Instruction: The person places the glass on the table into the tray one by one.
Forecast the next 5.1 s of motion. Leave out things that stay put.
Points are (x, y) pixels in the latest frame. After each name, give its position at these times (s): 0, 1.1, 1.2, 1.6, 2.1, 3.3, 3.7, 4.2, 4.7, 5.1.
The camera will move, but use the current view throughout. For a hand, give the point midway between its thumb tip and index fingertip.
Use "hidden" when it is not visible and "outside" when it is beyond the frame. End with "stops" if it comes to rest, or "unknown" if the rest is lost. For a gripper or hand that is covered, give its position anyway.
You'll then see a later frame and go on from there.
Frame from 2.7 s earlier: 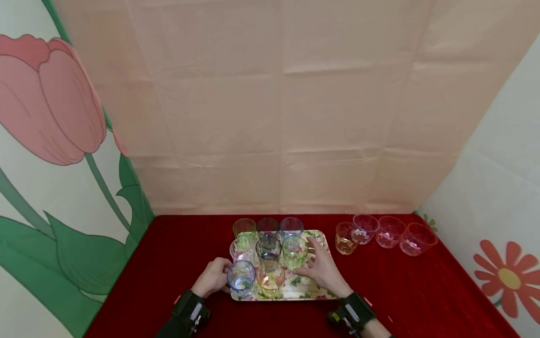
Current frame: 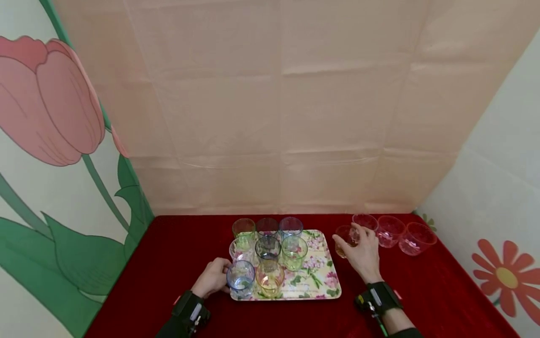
yellow transparent glass: (346, 241) (342, 238) (342, 238) (334, 242) (329, 249) (312, 272) (307, 275) (302, 276) stops
right hand: (359, 229) (356, 230) (355, 229) (341, 235) (334, 242) (319, 268) (317, 273) (314, 275) (313, 277) (321, 276)

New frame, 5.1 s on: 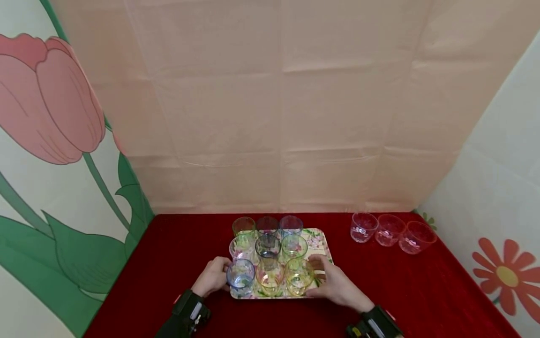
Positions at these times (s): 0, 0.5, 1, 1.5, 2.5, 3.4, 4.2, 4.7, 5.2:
pink transparent glass: (417, 238) (417, 238) (417, 238) (417, 238) (417, 235) (422, 228) (386, 223) (349, 224) (326, 227)
right hand: (321, 275) (347, 250) (393, 235) (429, 230) (434, 230) (438, 220) (396, 212) (358, 214) (334, 221)

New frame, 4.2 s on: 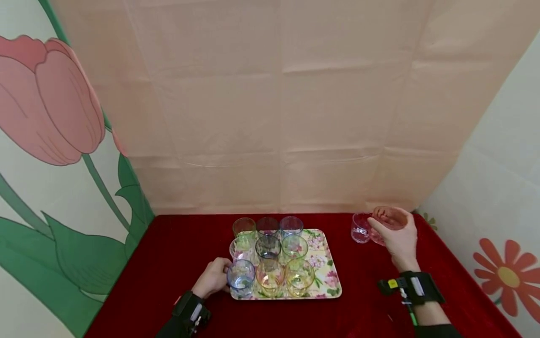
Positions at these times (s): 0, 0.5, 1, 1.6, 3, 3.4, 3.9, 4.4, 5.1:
pink transparent glass: (386, 223) (350, 225) (327, 228) (317, 232) stops
right hand: (396, 212) (358, 214) (334, 221) (326, 226) (339, 224) (350, 219) (367, 214) (372, 218) (365, 215)

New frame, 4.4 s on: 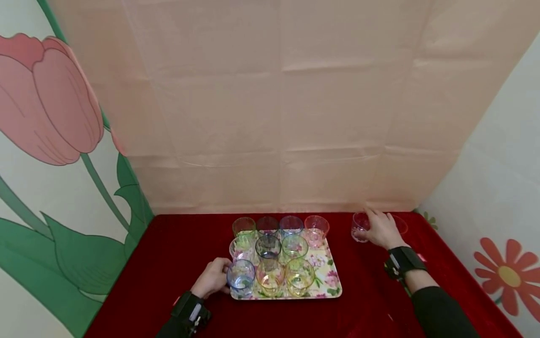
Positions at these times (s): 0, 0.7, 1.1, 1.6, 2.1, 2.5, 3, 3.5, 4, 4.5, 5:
pale lilac transparent glass: (361, 227) (357, 224) (356, 218) (351, 225) (343, 232) (339, 238) (332, 246) (325, 250) stops
right hand: (372, 217) (366, 214) (367, 210) (361, 216) (351, 224) (345, 230) (338, 242) (336, 247) (336, 248) (336, 248) (344, 244)

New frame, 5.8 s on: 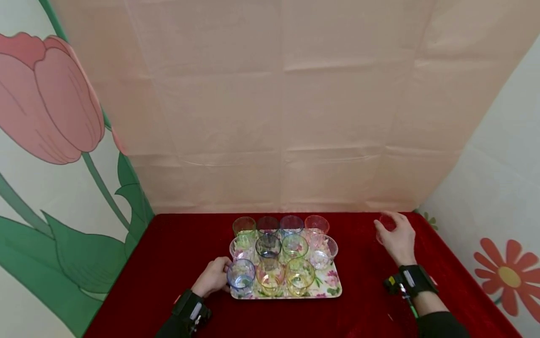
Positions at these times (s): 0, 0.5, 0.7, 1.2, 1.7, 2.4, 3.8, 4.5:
pink transparent glass: (388, 226) (390, 229) (390, 228) (384, 228) (377, 225) (362, 240) (343, 269) (334, 275)
right hand: (393, 216) (406, 222) (407, 223) (399, 220) (391, 216) (371, 227) (349, 262) (342, 273)

